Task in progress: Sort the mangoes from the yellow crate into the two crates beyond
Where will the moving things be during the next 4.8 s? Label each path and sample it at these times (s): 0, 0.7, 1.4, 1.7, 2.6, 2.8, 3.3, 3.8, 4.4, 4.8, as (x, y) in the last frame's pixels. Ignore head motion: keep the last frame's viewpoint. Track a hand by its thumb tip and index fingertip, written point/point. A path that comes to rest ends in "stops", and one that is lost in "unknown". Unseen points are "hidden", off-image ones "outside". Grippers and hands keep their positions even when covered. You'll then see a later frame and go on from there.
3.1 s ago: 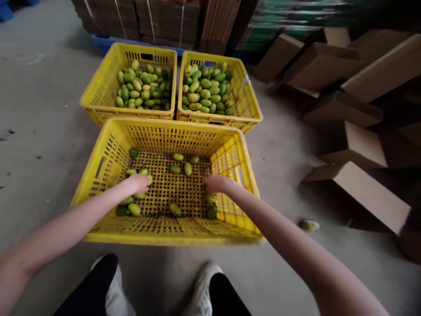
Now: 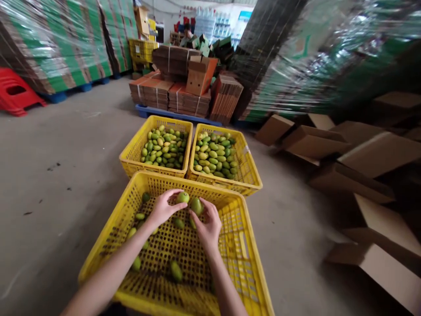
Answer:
green mango: (196, 207) (201, 214) (197, 212) (198, 213) (195, 211) (194, 212) (196, 208) (198, 213) (193, 216) (195, 219)
yellow-green mango: (183, 198) (181, 203) (184, 205) (184, 208) (182, 209) (183, 205) (186, 200) (177, 205) (173, 208) (174, 208)
left hand: (187, 203)/(184, 191) (182, 210)/(182, 196) (186, 215)/(184, 198) (186, 216)/(184, 199) (184, 222)/(186, 203) (184, 212)/(184, 198) (183, 202)/(185, 195) (176, 199)/(185, 200) (175, 192)/(181, 200) (174, 194)/(180, 202)
right hand: (193, 210)/(199, 200) (194, 216)/(204, 206) (189, 220)/(206, 199) (191, 220)/(199, 205) (189, 217)/(199, 208) (188, 217)/(200, 209) (190, 214)/(197, 201) (205, 207)/(196, 202) (199, 204)/(192, 206) (199, 203)/(196, 211)

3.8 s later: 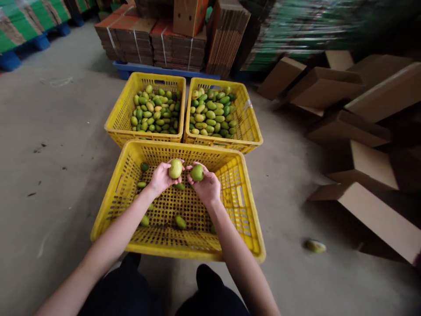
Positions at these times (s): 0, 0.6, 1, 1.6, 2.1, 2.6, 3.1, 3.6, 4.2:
green mango: (197, 173) (192, 177) (195, 179) (194, 179) (193, 181) (199, 183) (182, 180) (178, 181) (164, 178)
yellow-green mango: (175, 169) (172, 172) (173, 172) (170, 172) (174, 174) (174, 179) (175, 179) (188, 183) (182, 182)
left hand: (173, 163)/(183, 163) (172, 157)/(179, 164) (171, 159)/(179, 166) (171, 158)/(175, 164) (176, 162)/(179, 167) (172, 164)/(178, 162) (172, 167)/(178, 162) (176, 168)/(183, 169) (161, 162)/(166, 177)
right hand: (204, 167)/(194, 164) (198, 165)/(191, 168) (198, 164)/(196, 172) (201, 164)/(197, 172) (194, 173)/(196, 173) (204, 167)/(199, 170) (185, 174)/(185, 167) (179, 181)/(182, 177) (171, 187)/(177, 172)

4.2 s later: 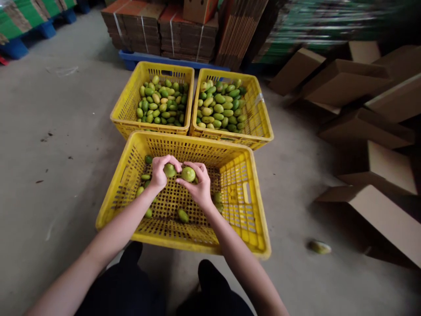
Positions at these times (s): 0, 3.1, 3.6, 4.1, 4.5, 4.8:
long green mango: hidden (196, 177) (199, 173) (212, 166) (213, 169) (213, 170)
left hand: (167, 153)/(172, 169) (165, 193)/(159, 193) unknown
right hand: (177, 179)/(183, 165) (192, 187)/(192, 182) (199, 186)/(195, 175) (221, 164)/(208, 159) (222, 163)/(209, 166) (223, 164)/(210, 166)

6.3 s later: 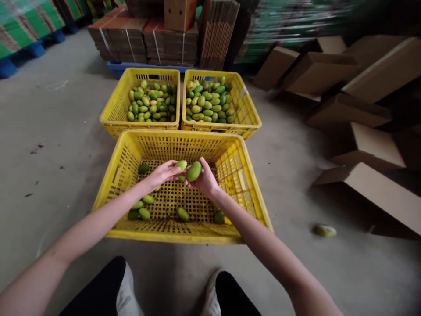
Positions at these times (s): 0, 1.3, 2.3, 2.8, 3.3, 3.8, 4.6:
long green mango: (194, 171) (198, 166) (192, 167) (189, 178) (197, 169) (190, 170) (192, 169)
left hand: (183, 169)/(182, 167) (187, 178)/(185, 168) (184, 175)/(181, 165) (180, 163)/(178, 176) (179, 160)/(180, 172) (180, 162)/(179, 171) (183, 174)/(182, 164)
right hand: (201, 155)/(188, 170) (196, 162)/(199, 171) (189, 176)/(196, 162) (189, 166)/(186, 172) (198, 157)/(195, 169) (187, 170)/(189, 165) (185, 176)/(187, 163)

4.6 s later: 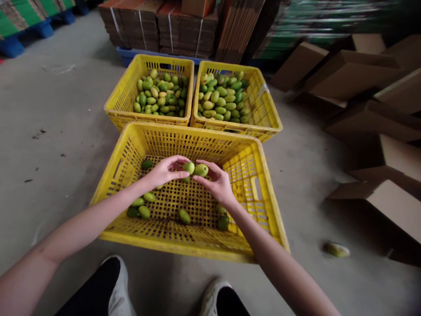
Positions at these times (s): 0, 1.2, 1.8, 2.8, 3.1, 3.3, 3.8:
long green mango: (201, 170) (207, 181) (207, 180) (204, 183) (205, 181) (202, 179) (205, 177)
small light green mango: (189, 168) (177, 170) (175, 167) (170, 169) stops
left hand: (191, 176)/(190, 164) (182, 160)/(183, 166) (176, 160)/(180, 167) (171, 158)/(177, 167) (175, 157)/(178, 162) (176, 157)/(176, 164) (176, 158)/(176, 166)
right hand: (193, 178)/(195, 164) (204, 165)/(204, 173) (201, 164)/(203, 173) (193, 168)/(196, 176) (194, 169)/(200, 174) (198, 163)/(200, 172) (206, 158)/(202, 171)

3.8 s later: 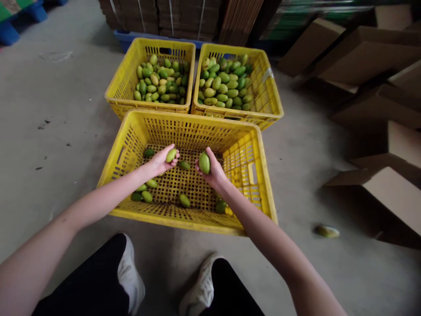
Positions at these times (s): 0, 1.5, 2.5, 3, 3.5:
long green mango: (205, 162) (200, 157) (193, 155) (196, 157) (195, 180)
small light green mango: (171, 155) (187, 156) (183, 151) (187, 153) (171, 198)
left hand: (176, 144)/(177, 151) (190, 165)/(185, 152) (184, 153)/(188, 147) (183, 152)/(187, 150) (173, 211)/(170, 206)
right hand: (205, 144)/(202, 157) (193, 166)/(198, 151) (197, 153)/(196, 153) (194, 157)/(194, 154) (188, 189)/(195, 185)

